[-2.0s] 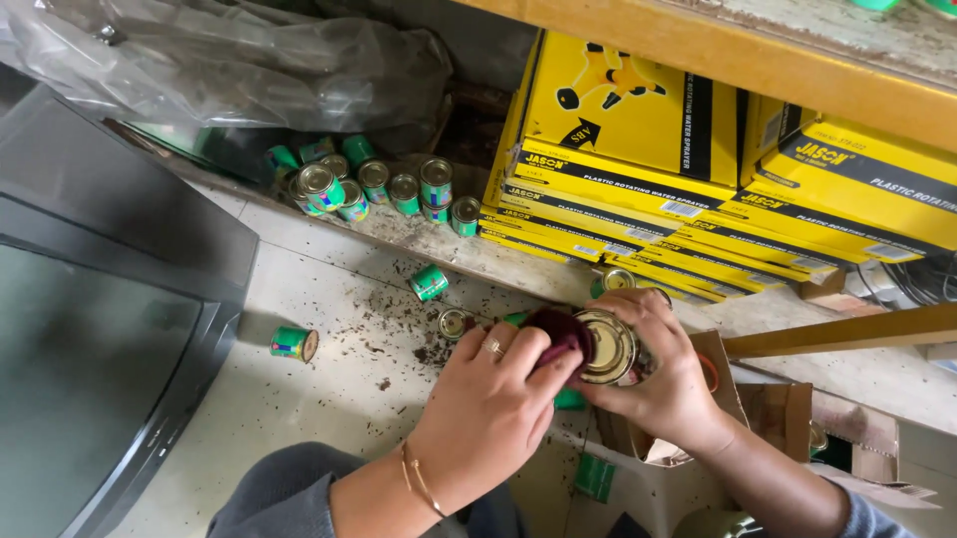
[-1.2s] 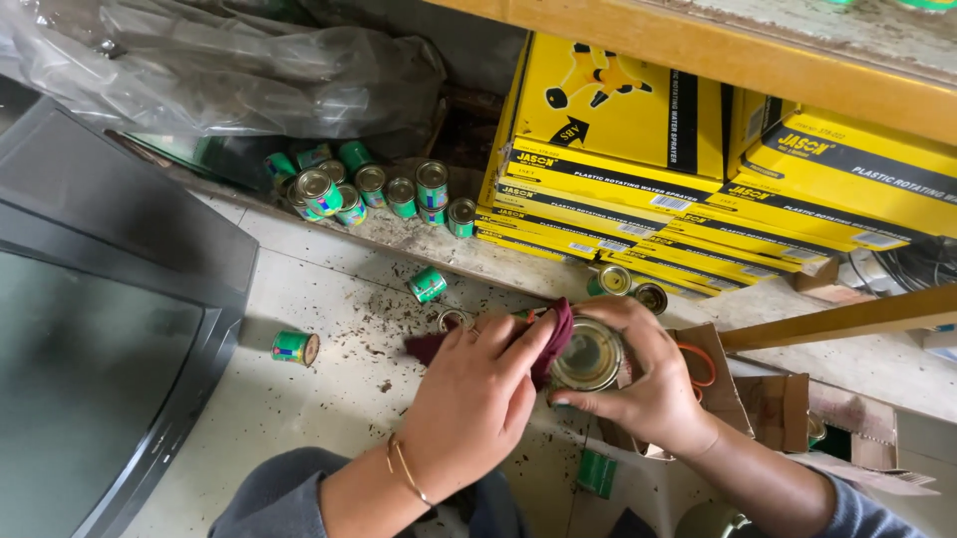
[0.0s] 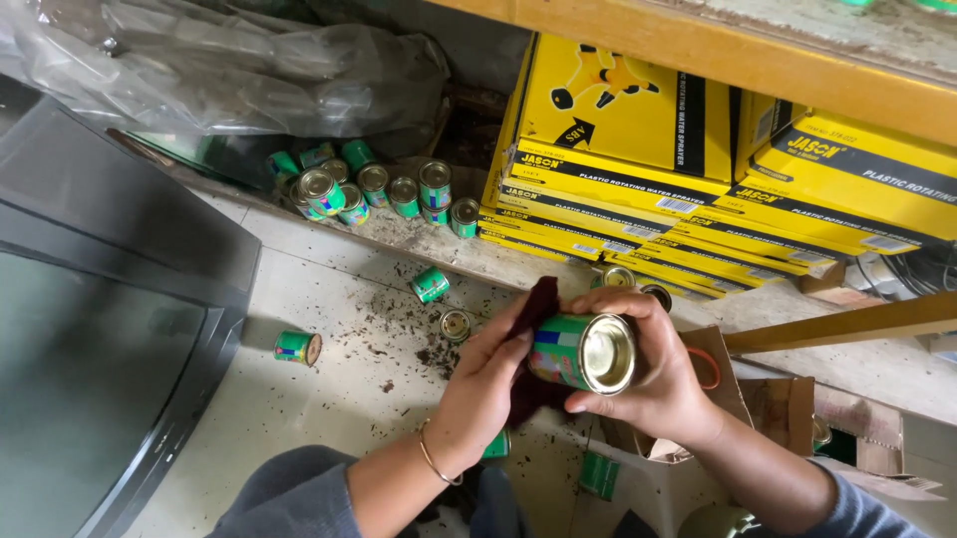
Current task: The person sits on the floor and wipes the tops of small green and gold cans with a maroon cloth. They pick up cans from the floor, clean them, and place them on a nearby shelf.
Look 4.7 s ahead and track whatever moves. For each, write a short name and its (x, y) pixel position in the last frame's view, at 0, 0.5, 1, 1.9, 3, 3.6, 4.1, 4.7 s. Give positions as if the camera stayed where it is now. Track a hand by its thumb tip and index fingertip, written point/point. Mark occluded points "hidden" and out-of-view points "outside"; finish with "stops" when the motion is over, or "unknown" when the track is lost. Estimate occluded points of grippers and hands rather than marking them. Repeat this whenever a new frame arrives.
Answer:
maroon cloth: (532, 347) (553, 388) (571, 337) (551, 368) (534, 388) (536, 372) (535, 374) (562, 377)
green and gold can: (583, 353) (612, 291) (579, 341) (596, 355) (589, 341) (609, 337) (593, 322) hidden
left hand: (529, 336)/(546, 290) (557, 350)/(567, 323) (589, 381)/(595, 343) (555, 407)/(559, 378) (535, 333)/(550, 329) (568, 363)/(560, 348) (572, 368)/(553, 359) (592, 372)/(577, 354)
right hand: (578, 411)/(596, 311) (615, 326)/(669, 218) (552, 386)/(622, 249) (569, 396)/(638, 249) (585, 394)/(592, 271) (613, 369)/(622, 329) (615, 359)/(608, 270) unknown

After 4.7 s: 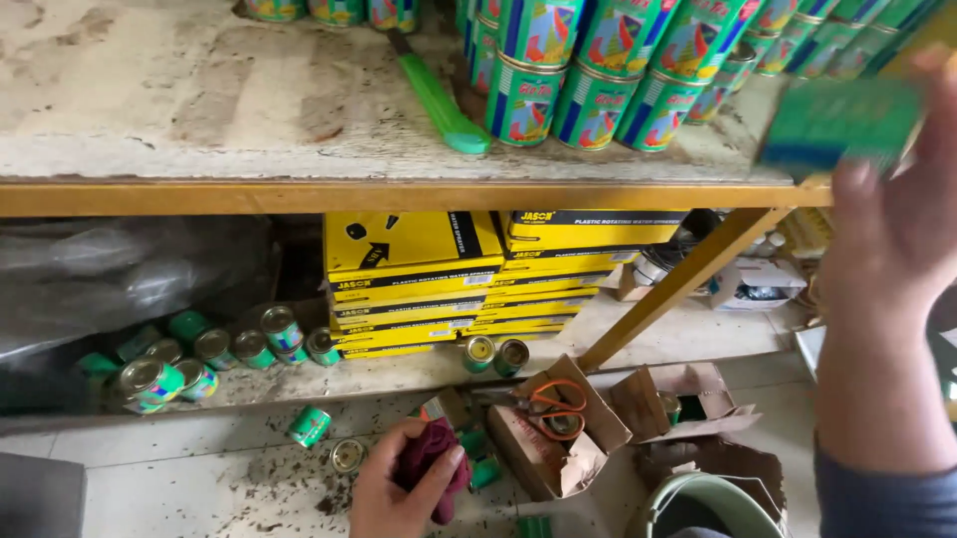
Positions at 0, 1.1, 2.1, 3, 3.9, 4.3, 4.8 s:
maroon cloth: (434, 463) (454, 473) (450, 463) (464, 470) (393, 508) (352, 506) (313, 484)
green and gold can: (840, 126) (591, 370) (809, 102) (758, 38) hidden hidden hidden
left hand: (455, 446)/(441, 436) (483, 483)/(471, 455) (472, 466)/(469, 431) (481, 471)/(489, 451) (383, 502)/(400, 467) (339, 508)/(356, 458) (310, 489)/(324, 461)
right hand: (859, 157)/(913, 64) (614, 400)/(579, 379) (764, 150)/(954, 45) (779, 85)/(801, 89) (432, 503)/(422, 500) (376, 407)/(375, 408) (324, 373)/(331, 362)

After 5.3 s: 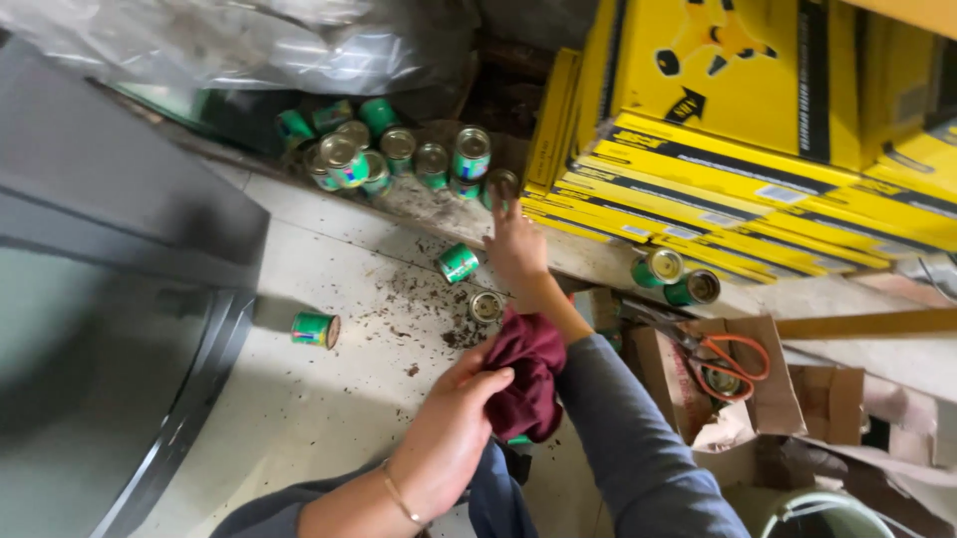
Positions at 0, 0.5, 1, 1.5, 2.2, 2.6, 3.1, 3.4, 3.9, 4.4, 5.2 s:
maroon cloth: (523, 374) (542, 370) (566, 368) (571, 362) (603, 353) (603, 346) (640, 315) (713, 466) (653, 363) (702, 333) (715, 332)
green and gold can: (658, 267) (657, 267) (628, 278) (600, 286) hidden hidden (702, 387) (839, 421) (881, 399) (841, 393) outside
left hand: (512, 373)/(519, 330) (530, 366)/(540, 331) (557, 368)/(558, 324) (560, 365)/(559, 322) (599, 443)/(650, 392) (597, 422)/(645, 380) (656, 384)/(640, 258) (706, 375)/(719, 310) (670, 321)/(661, 308) (710, 392)/(751, 330) (730, 401)/(736, 311)
right hand: (483, 237)/(494, 185) (640, 279)/(676, 275) (646, 282)/(659, 261) (624, 281)/(594, 275) (592, 389)/(602, 316) (591, 393)/(612, 324) (640, 416)/(723, 273) (721, 407)/(886, 303) (720, 382)/(831, 268) (694, 355)/(760, 278) (836, 359)/(746, 233)

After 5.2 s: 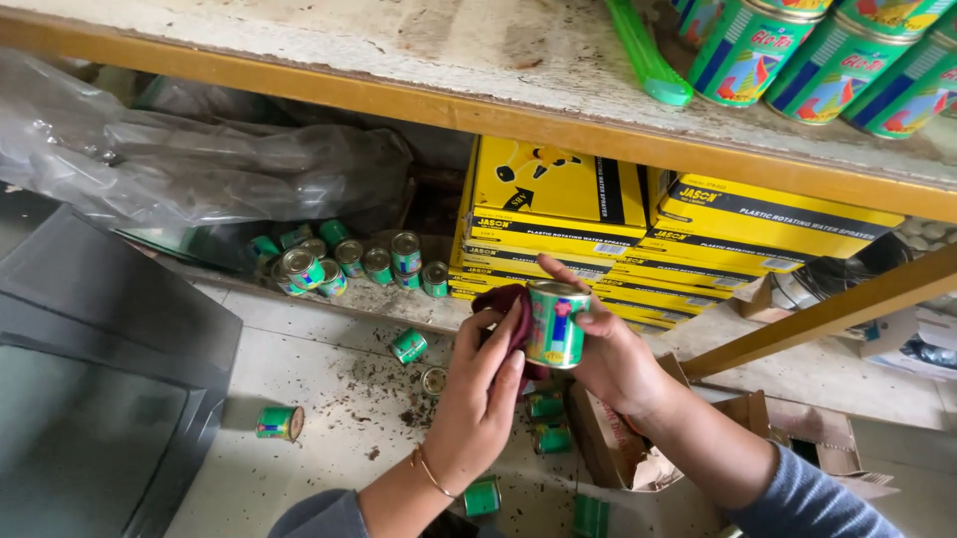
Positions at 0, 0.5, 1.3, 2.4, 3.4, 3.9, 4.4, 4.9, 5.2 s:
maroon cloth: (505, 317) (500, 325) (430, 380) (442, 400) (481, 396) (499, 395) (494, 393) (483, 406) (538, 414)
green and gold can: (555, 324) (540, 285) (518, 320) stops
green and gold can: (634, 404) (634, 404) (634, 404) (636, 396) (644, 404) (643, 364) (646, 382) (713, 402) (666, 358)
left hand: (517, 358)/(521, 304) (522, 369)/(552, 336) (406, 374)/(414, 346) (421, 415)/(428, 383) (463, 404)/(473, 373) (488, 368)/(494, 355) (482, 372)/(490, 352) (473, 390)/(486, 368) (526, 397)/(543, 381)
right hand: (579, 323)/(540, 262) (555, 293)/(548, 247) (517, 338)/(524, 305) (624, 420)/(624, 423) (655, 415)/(656, 411) (681, 328)/(646, 358) (704, 335)/(670, 345) (771, 372)/(735, 363) (698, 385)/(671, 356)

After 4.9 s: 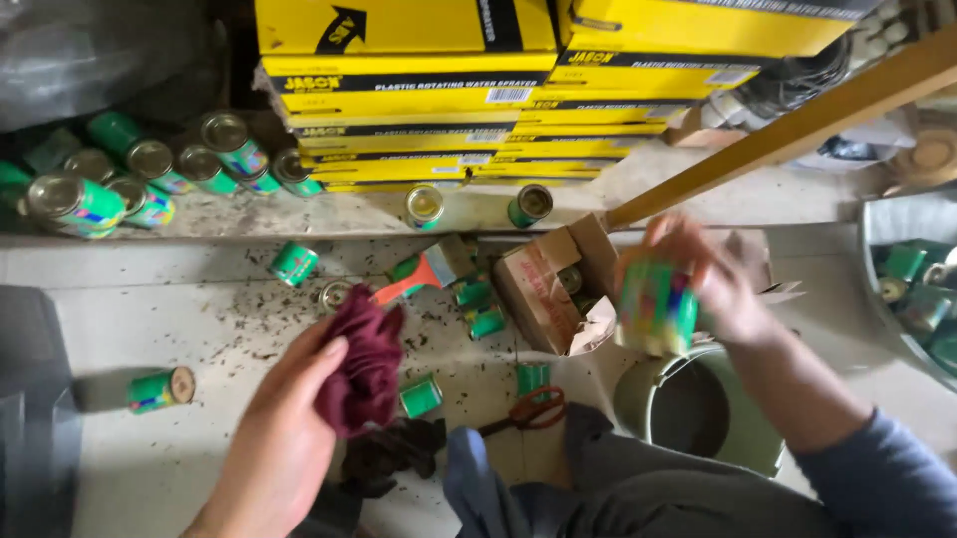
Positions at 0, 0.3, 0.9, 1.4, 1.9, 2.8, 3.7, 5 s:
maroon cloth: (363, 362) (436, 362) (453, 355) (408, 358) (413, 332) (413, 358) (413, 367) (494, 335)
left hand: (341, 350)/(359, 306) (413, 348)/(436, 312) (452, 352)/(455, 283) (423, 424)/(455, 373) (437, 401)/(440, 349) (410, 377)/(404, 317) (450, 387)/(441, 320) (471, 418)/(495, 406)
right hand: (724, 241)/(675, 230) (639, 297)/(599, 249) (511, 389)/(483, 271) (479, 394)/(464, 288) (454, 375)/(442, 286) (622, 239)/(571, 185) (535, 315)/(485, 232) (544, 413)/(503, 348)

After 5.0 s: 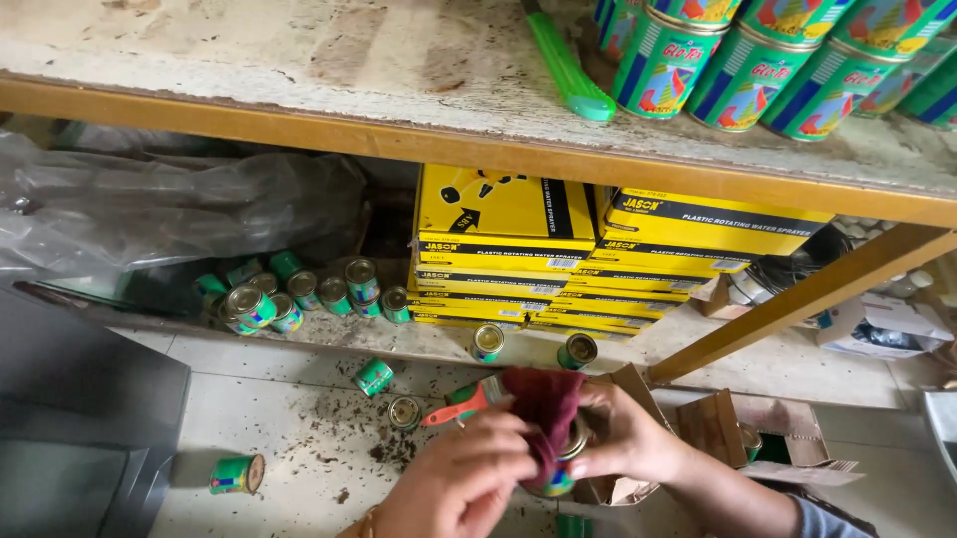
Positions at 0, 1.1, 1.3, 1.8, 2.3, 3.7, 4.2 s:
maroon cloth: (541, 411) (520, 368) (528, 292) outside outside outside outside
green and gold can: (559, 456) (602, 324) (598, 314) hidden hidden outside outside
left hand: (520, 469)/(538, 463) (532, 377)/(541, 353) (525, 367)/(541, 317) (500, 26)/outside (512, 41)/outside (536, 71)/outside (542, 75)/outside
right hand: (572, 470)/(547, 432) (627, 355)/(593, 284) (604, 344)/(590, 268) unknown

